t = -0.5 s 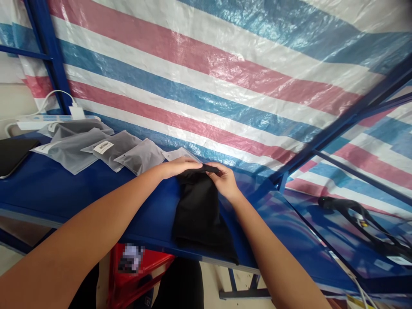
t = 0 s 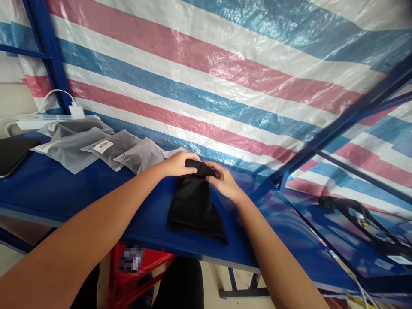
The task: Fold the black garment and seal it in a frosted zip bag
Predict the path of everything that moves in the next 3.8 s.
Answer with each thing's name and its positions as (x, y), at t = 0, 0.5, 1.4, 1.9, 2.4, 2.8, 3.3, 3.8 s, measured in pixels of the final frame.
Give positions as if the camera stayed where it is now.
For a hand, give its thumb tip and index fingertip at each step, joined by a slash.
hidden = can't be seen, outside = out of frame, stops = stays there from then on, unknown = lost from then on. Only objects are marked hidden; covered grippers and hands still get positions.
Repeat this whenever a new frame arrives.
black garment: (195, 203) (196, 200) (190, 192) (187, 188) (188, 197) (186, 198) (185, 198) (177, 195)
left hand: (197, 171)/(203, 164) (199, 158)/(196, 156) unknown
right hand: (207, 176)/(203, 163) (208, 180)/(203, 170) (213, 196)/(213, 196) (218, 217)/(206, 199) (219, 224)/(210, 212) (221, 237)/(210, 224) (192, 209)/(190, 186) (179, 198)/(179, 181)

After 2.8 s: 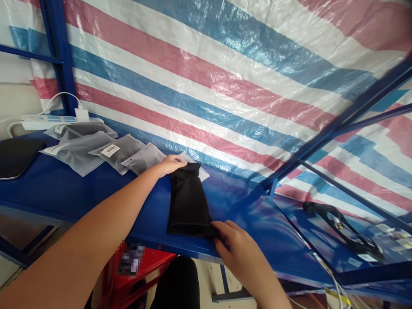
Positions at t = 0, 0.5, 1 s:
black garment: (189, 201) (186, 201) (180, 198)
right hand: (221, 236)/(211, 225) (196, 211)/(194, 190) (184, 201)/(183, 185)

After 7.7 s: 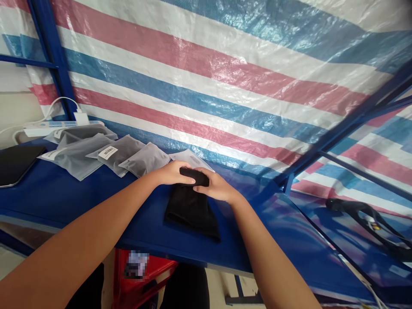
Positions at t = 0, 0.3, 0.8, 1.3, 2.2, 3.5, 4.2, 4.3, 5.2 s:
black garment: (192, 204) (192, 204) (189, 194) (192, 196) (185, 187) (199, 175) (206, 173) (206, 172) (221, 174)
frosted zip bag: (191, 160) (191, 160) (191, 160) (191, 160) (191, 160) (191, 160) (191, 160) (191, 160) (191, 169)
left hand: (195, 182)/(195, 172) (194, 186)/(196, 176) (193, 167)/(192, 174) (192, 189)/(197, 179) (192, 180)/(192, 185) (205, 176)/(206, 166) (210, 177)/(200, 159) (211, 177)/(199, 159) (190, 175)/(184, 179)
right hand: (195, 188)/(191, 172) (196, 188)/(193, 182) (194, 183)/(187, 171) (196, 187)/(191, 177) (190, 190)/(190, 168) (206, 160)/(195, 160) (206, 158)/(203, 157) unknown

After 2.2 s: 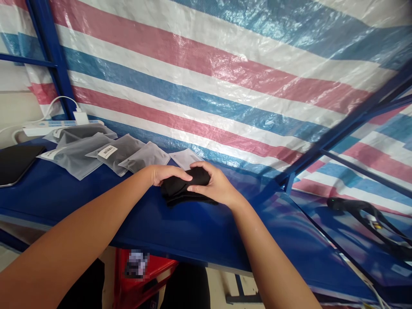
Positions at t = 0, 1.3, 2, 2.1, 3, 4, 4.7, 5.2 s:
black garment: (185, 186) (199, 174) (206, 172) (206, 171) (222, 173) (210, 194) (205, 183) (205, 187)
frosted zip bag: (187, 159) (187, 159) (187, 159) (187, 159) (192, 168) (181, 188) (185, 171) (184, 172)
left hand: (192, 179)/(192, 184) (206, 175)/(206, 165) (211, 176)/(201, 158) (211, 176)/(199, 158) (190, 174)/(184, 178) (198, 183)/(197, 183) (186, 163)/(182, 169) (192, 164)/(188, 169)
right hand: (190, 189)/(190, 167) (206, 159)/(195, 159) (207, 157)/(203, 156) unknown

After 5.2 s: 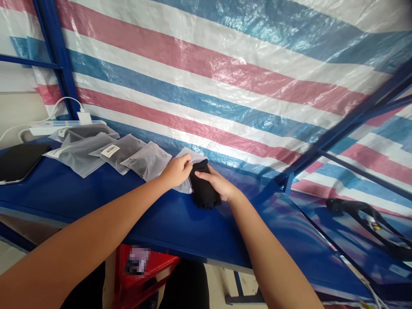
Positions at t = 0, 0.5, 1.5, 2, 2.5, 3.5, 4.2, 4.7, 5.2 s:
black garment: (204, 185) (206, 191) (210, 177) (209, 178) (208, 176) hidden hidden (203, 173) (203, 168)
frosted zip bag: (184, 169) (183, 159) (194, 160) (195, 162) (191, 160) (194, 167) (193, 166) (196, 163) (191, 163)
left hand: (192, 163)/(188, 168) (199, 168)/(198, 171) (192, 177)/(199, 171) (196, 178)/(207, 167) (194, 176)/(211, 165) (201, 182)/(210, 180) (200, 182)/(207, 182) (192, 175)/(195, 171) (191, 172)/(195, 172)
right hand: (197, 173)/(195, 166) (195, 178)/(195, 163) (211, 162)/(206, 165) (211, 162)/(210, 164) (207, 161)/(203, 166) unknown

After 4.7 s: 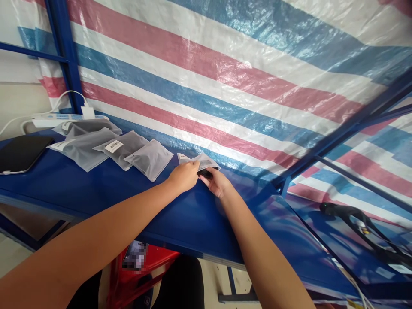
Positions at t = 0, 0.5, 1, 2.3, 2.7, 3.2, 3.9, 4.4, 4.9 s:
black garment: (204, 173) (205, 168) hidden (197, 171) (197, 172) (196, 164) hidden hidden hidden
left hand: (194, 173)/(197, 170) (193, 171)/(196, 171) (193, 173)/(192, 175) (190, 169)/(187, 169) (189, 169)/(186, 169) (185, 159)/(185, 159) (185, 157)/(190, 158) (183, 149)/(186, 145) (183, 147)/(183, 148)
right hand: (206, 168)/(204, 166) (201, 167)/(200, 170) (194, 176)/(189, 175) (200, 173)/(197, 167) (197, 176)/(195, 166) (194, 179)/(196, 178) (209, 164)/(211, 168) (220, 164)/(219, 165) (221, 162)/(220, 163)

